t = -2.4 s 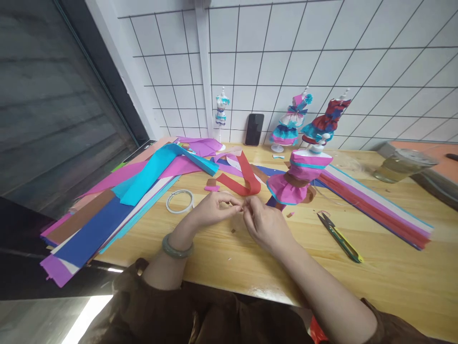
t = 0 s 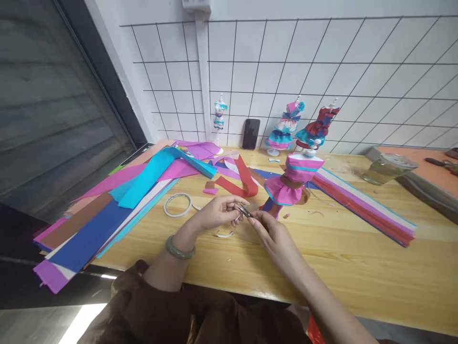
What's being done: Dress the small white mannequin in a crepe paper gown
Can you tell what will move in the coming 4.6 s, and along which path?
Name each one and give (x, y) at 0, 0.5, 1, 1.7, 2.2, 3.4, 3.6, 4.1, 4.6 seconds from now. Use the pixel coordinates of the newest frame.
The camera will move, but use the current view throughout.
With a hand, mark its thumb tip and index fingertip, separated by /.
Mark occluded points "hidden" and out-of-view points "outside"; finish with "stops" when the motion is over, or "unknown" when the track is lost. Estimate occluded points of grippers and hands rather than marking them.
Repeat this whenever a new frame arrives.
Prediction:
black thread snips: (247, 213) (249, 214) (266, 228) (297, 232) (316, 234) stops
left hand: (244, 214)/(250, 206) (244, 215)/(251, 207) (244, 215)/(247, 195) (244, 218)/(247, 189) (241, 225)/(247, 190) (242, 226)/(254, 222) (243, 229)/(254, 223) (243, 214)/(247, 210) (295, 181)/(277, 145)
right hand: (250, 219)/(246, 221) (252, 219)/(248, 222) (273, 235)/(267, 234) (302, 241)/(299, 236) (252, 228)/(244, 223) (257, 221)/(252, 219) (256, 221)/(252, 223) (287, 227)/(279, 228) (323, 226)/(326, 205)

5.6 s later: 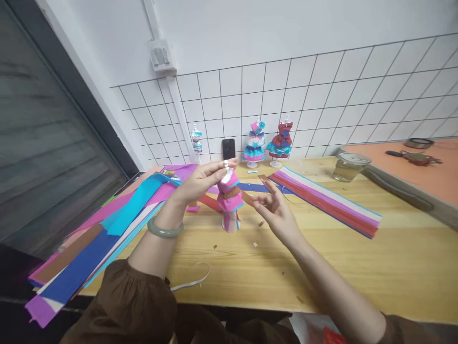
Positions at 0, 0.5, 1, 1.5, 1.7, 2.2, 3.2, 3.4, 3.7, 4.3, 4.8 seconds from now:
small mannequin in pink crepe paper gown: (230, 198) (227, 197) (227, 194) (238, 181) (236, 181) stops
left hand: (229, 173)/(239, 164) (219, 170)/(230, 166) (221, 161)/(229, 158) (239, 181)/(232, 161) (238, 177)/(233, 165) (230, 172)/(227, 170) (229, 171)/(223, 168) (225, 170)/(222, 167) (224, 171)/(222, 168) (227, 170)/(229, 173) (229, 170)/(228, 171)
right hand: (255, 202)/(264, 179) (233, 181)/(232, 160) (229, 183)/(238, 154) (239, 165)/(267, 148) (237, 168)/(265, 148) (233, 170)/(259, 150) (232, 171)/(253, 150) stops

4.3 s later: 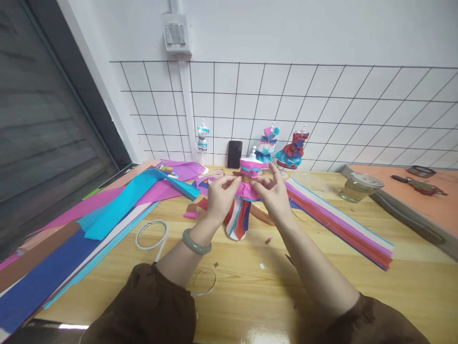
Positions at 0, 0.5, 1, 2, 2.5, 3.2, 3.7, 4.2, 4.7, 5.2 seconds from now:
small mannequin in pink crepe paper gown: (245, 192) (245, 193) (247, 194) (256, 197) (251, 196) (245, 195) stops
left hand: (242, 179)/(243, 181) (245, 178)/(242, 179) (246, 180)/(244, 184) (253, 184)/(250, 189) (248, 183)/(237, 179) (243, 181)/(239, 180) (243, 181)/(239, 180) (244, 182)/(239, 181) stops
right hand: (251, 180)/(270, 162) (249, 181)/(269, 162) (254, 178)/(274, 157) (269, 170)/(292, 147) (277, 174)/(274, 169) (250, 184)/(250, 180) (249, 181)/(250, 181) (250, 181)/(252, 181) (249, 181)/(260, 172) (250, 184)/(251, 174)

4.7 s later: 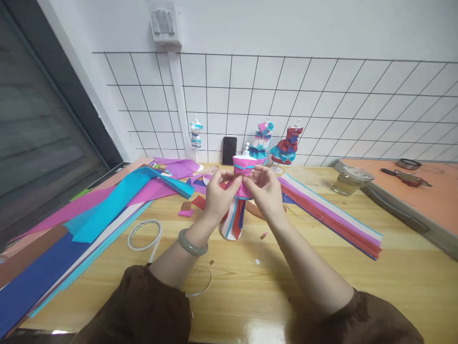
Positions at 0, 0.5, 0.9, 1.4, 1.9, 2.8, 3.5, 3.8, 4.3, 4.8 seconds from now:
left hand: (240, 179)/(234, 176) (241, 179)/(234, 175) (242, 179)/(236, 176) (240, 179)/(236, 177) (240, 181)/(242, 178) (241, 187)/(249, 180) (242, 188)/(248, 178) (243, 189)/(249, 180) (242, 190)/(250, 183) (239, 179)/(234, 172)
right hand: (243, 177)/(254, 168) (244, 180)/(245, 170) (247, 180)/(239, 174) (247, 183)/(244, 173) (246, 178)/(245, 173) (247, 177)/(246, 171) (247, 181)/(244, 171) (248, 178)/(244, 172) (250, 175)/(250, 167) (249, 176)/(250, 164)

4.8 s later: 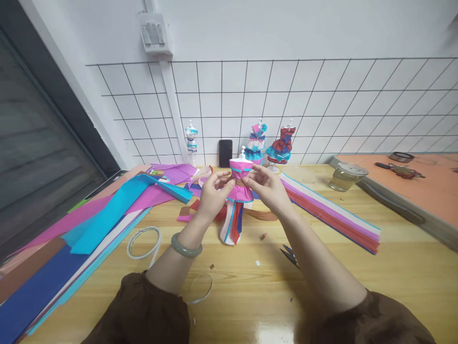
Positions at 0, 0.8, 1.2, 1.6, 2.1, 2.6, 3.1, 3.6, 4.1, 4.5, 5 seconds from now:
right hand: (243, 178)/(244, 166) (242, 181)/(245, 168) (243, 180)/(246, 167) (242, 181)/(245, 167) (242, 181)/(245, 167) (242, 181)/(248, 166) (244, 179)/(249, 168) (241, 186)/(238, 185) stops

